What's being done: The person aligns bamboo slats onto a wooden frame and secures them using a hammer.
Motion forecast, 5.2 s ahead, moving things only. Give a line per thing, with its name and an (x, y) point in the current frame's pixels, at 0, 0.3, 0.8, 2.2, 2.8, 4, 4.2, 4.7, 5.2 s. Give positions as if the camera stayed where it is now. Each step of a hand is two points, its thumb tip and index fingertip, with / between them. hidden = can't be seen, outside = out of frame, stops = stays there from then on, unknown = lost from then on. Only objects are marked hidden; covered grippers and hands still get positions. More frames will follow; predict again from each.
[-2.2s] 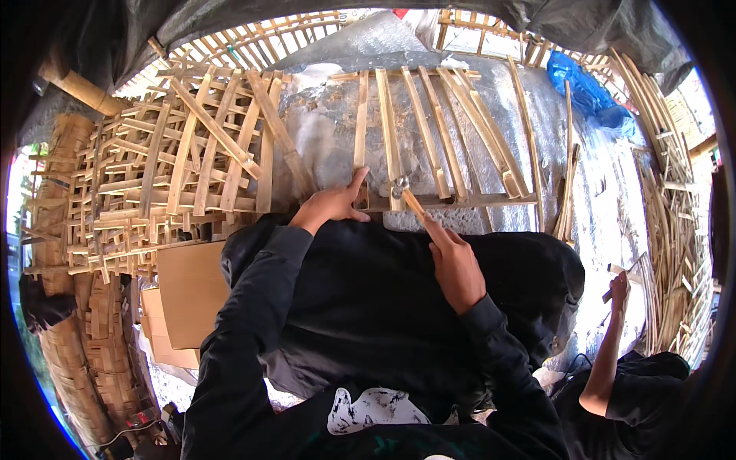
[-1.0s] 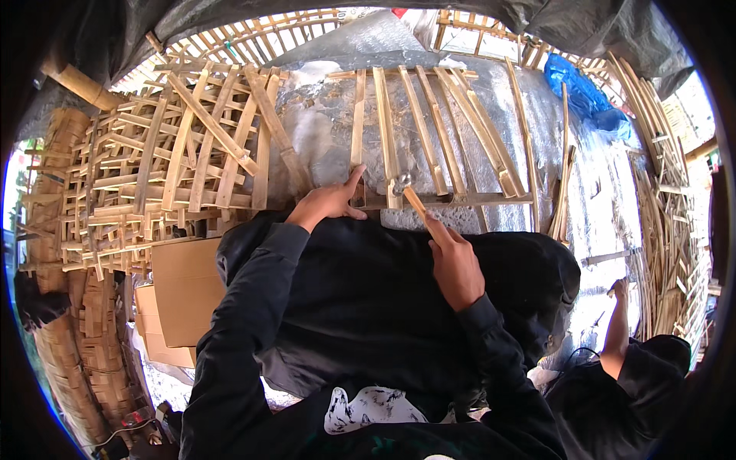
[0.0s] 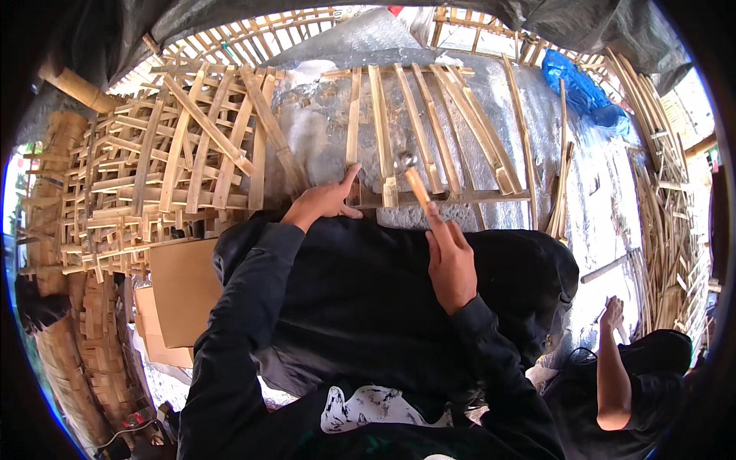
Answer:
claw hammer with wooden handle: (420, 191) (414, 193) (415, 193) (405, 195) (406, 205) (407, 205) (416, 187) (420, 189) (398, 206)
right hand: (434, 238)/(431, 205) (429, 236)/(426, 204) (428, 240)/(424, 208) (423, 241)/(421, 208) (426, 243)/(419, 212) (430, 244)/(420, 208) (432, 239)/(426, 201) (434, 242)/(424, 205) (426, 246)/(414, 213)

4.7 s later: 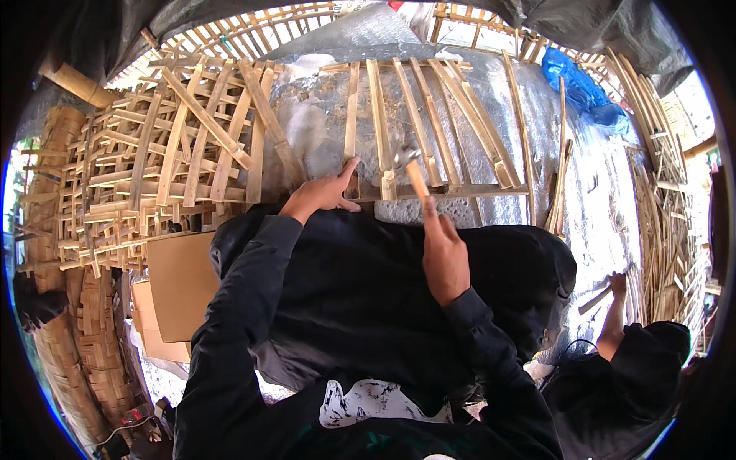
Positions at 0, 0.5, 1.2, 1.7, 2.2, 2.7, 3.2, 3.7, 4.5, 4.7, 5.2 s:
claw hammer with wooden handle: (420, 184) (397, 200) (404, 208) (409, 212) (398, 210) (429, 197) (423, 211) (403, 214) (410, 208) (428, 200) (406, 215)
right hand: (433, 236)/(424, 200) (425, 241)/(413, 208) (406, 268)/(414, 261) (418, 251)/(425, 261) (411, 251)/(422, 257) (424, 249)/(434, 257) stops

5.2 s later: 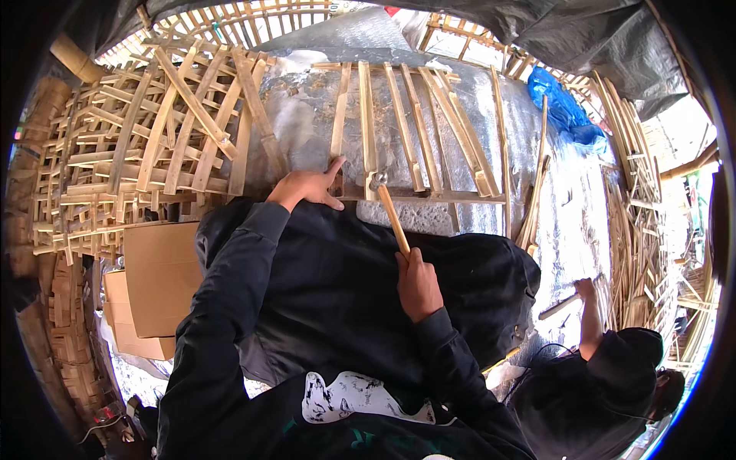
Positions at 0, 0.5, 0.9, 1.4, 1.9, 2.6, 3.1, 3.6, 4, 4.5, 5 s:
claw hammer with wooden handle: (392, 216) (398, 210) (387, 212) (412, 202) (402, 212) (417, 203) (400, 212) (390, 212) (391, 212) (410, 199) (413, 200)

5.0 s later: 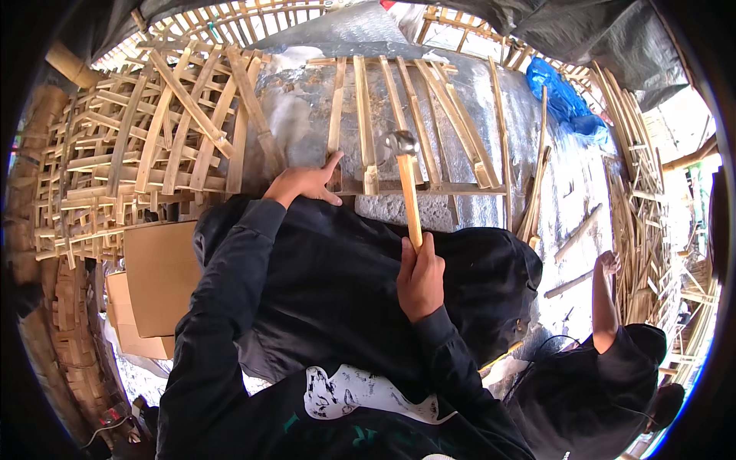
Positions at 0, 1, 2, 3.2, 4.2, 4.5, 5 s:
claw hammer with wooden handle: (409, 193) (388, 212) (403, 197) (397, 197) (391, 213) (403, 202) (390, 216)

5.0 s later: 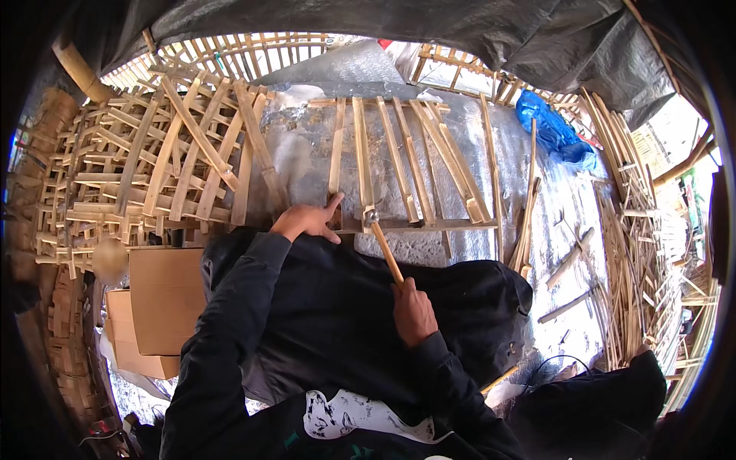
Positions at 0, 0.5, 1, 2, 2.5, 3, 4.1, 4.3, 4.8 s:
claw hammer with wooden handle: (386, 251) (467, 162) (520, 196) (509, 179) (509, 174) (511, 177) (506, 179) (507, 179) (512, 175)
left hand: (337, 242)/(339, 191) (334, 237)/(335, 180) (322, 236)/(316, 178) (440, 160)/(443, 156) (446, 152)/(443, 147) (437, 145)/(433, 138) (455, 127)/(451, 128) (422, 135)/(418, 137) (332, 188)/(332, 182)
right hand: (393, 283)/(406, 289) (455, 199)/(458, 218) (496, 206)/(494, 216) (491, 195)/(493, 204) (491, 190)/(493, 201) (493, 192)/(494, 204) (491, 194)/(490, 205) (490, 193)/(489, 205) (497, 196)/(499, 205)

